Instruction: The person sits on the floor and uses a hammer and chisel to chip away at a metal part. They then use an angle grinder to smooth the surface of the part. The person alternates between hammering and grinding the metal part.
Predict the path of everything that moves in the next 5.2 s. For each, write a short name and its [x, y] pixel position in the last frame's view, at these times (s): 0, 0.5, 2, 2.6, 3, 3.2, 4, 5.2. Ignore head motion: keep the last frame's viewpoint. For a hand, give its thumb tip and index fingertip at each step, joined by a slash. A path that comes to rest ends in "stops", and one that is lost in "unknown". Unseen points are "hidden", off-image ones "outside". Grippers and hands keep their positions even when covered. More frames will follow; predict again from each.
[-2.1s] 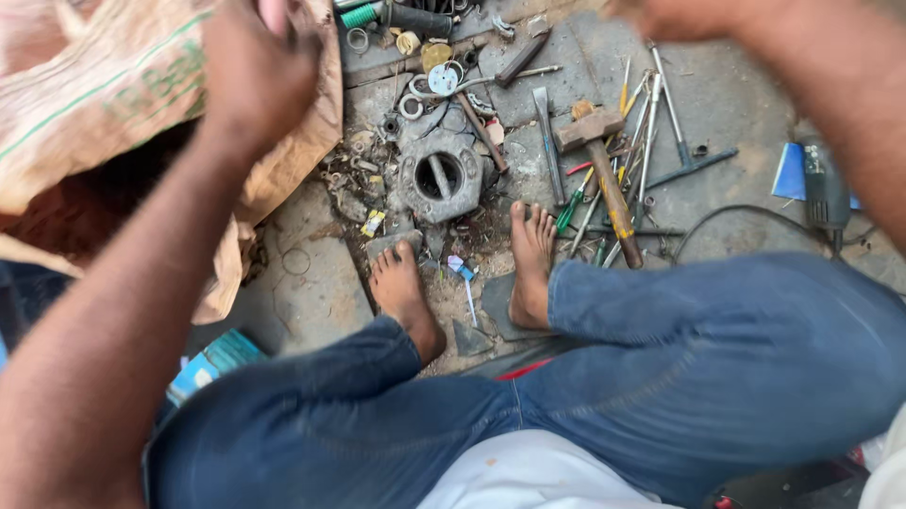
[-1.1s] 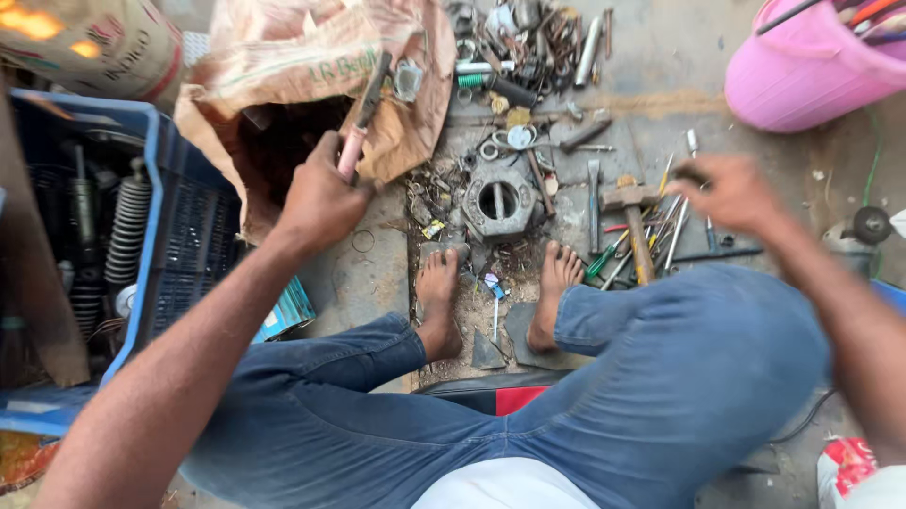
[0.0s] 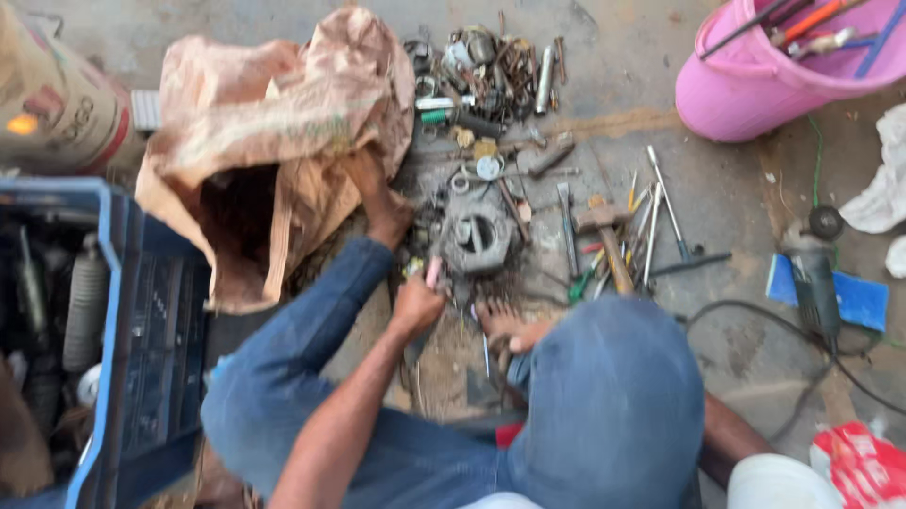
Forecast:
pink-handled pliers: [437, 254] [448, 237] [448, 217] [460, 228] [466, 232] [468, 234] [459, 236] [482, 252]
small silver metal part: [437, 156] [437, 156] [437, 156] [437, 156] [505, 197] [509, 191] [493, 200] [520, 226]
grey hexagonal metal block: [476, 236] [476, 236] [499, 221] [511, 226] stops
left hand: [449, 290]/[428, 267] [450, 262]/[431, 249] [465, 246]/[461, 243] [463, 255]/[450, 241] [464, 254]/[458, 239] [465, 258]/[461, 243] [458, 261]/[450, 241] [466, 278]/[465, 258]
right hand: [457, 331]/[455, 316] [486, 328]/[481, 314] [521, 254]/[517, 230] [543, 274]/[550, 245] [512, 236]/[524, 207] [500, 221]/[511, 197] [504, 232]/[513, 211] [528, 256]/[533, 224]

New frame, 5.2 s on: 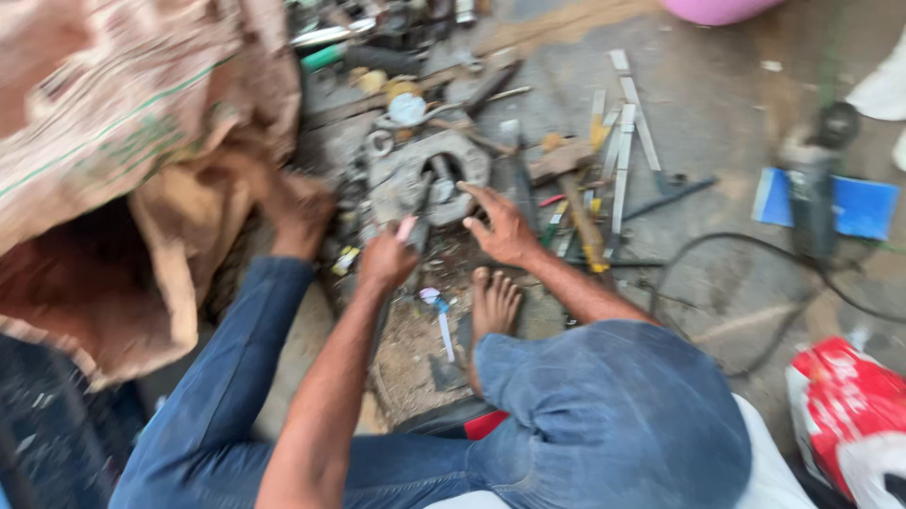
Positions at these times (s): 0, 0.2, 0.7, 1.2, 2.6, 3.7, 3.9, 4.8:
pink-handled pliers: [413, 218] [398, 230] [387, 239] [409, 251] [529, 263] [434, 227] [430, 219] [440, 221]
angle grinder: [813, 191] [813, 191] [817, 175] [781, 169] [623, 232] [557, 208] [545, 205] [534, 201]
small silver metal part: [443, 191] [443, 191] [423, 192] [431, 203] hidden [457, 206] [451, 198] [452, 208]
left hand: [404, 254]/[397, 229] [408, 260]/[394, 241] [406, 263]/[394, 259] [436, 278]/[429, 275] [569, 276]/[549, 261] [422, 270]/[412, 249] [423, 264]/[412, 245] [429, 265]/[424, 253]
right hand: [463, 222]/[459, 184] [560, 214]/[568, 187] [786, 209]/[848, 186] [752, 197]/[784, 204] [631, 221]/[612, 216] [549, 231]/[553, 197] [534, 233]/[544, 185] [525, 220]/[542, 178]

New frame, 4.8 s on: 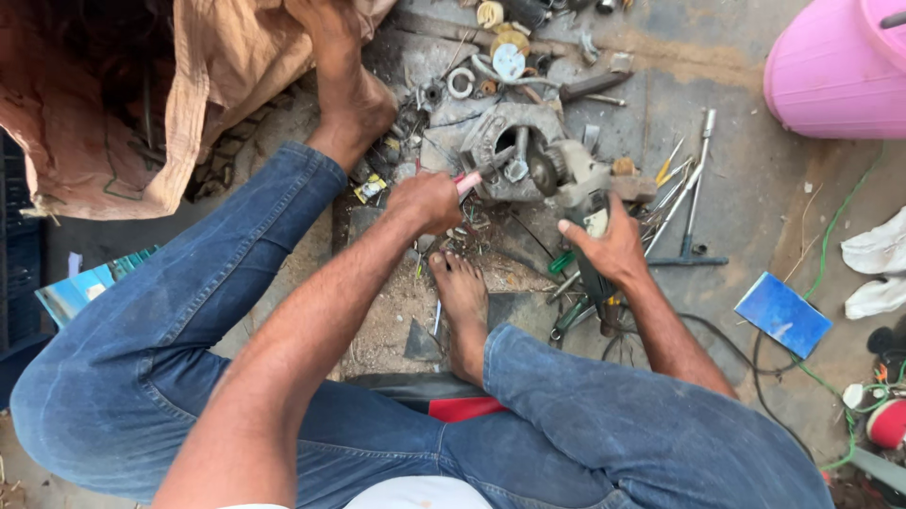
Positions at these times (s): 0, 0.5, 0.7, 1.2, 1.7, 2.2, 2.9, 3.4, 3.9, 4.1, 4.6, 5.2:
pink-handled pliers: [478, 174] [472, 164] [472, 162] [472, 159] [472, 158] [472, 156] stops
angle grinder: [583, 209] [582, 200] [576, 196] [575, 190] [572, 191] [569, 193] [568, 192] [567, 190] [567, 187] stops
small silver metal part: [515, 170] [507, 159] [505, 158] [502, 156] [500, 155] [500, 156] [499, 153] stops
left hand: [444, 210]/[442, 195] [441, 207]/[435, 188] [440, 207]/[433, 188] [438, 205]/[435, 191] [436, 204]/[433, 191] [433, 202]/[434, 193] [435, 200]/[435, 189] [433, 200]/[435, 187] [433, 199]/[435, 188] [433, 199]/[436, 187] [432, 198]/[435, 183] [436, 196]/[438, 177]
right hand: [560, 222]/[593, 192] [556, 216]/[590, 186] [550, 213]/[587, 184] [548, 206]/[581, 183] [546, 208]/[579, 184] [545, 210]/[577, 183] [542, 208]/[574, 177] [543, 208]/[573, 182] [541, 206]/[572, 181] [541, 205]/[571, 180] [538, 202]/[572, 178] [539, 200]/[575, 173]

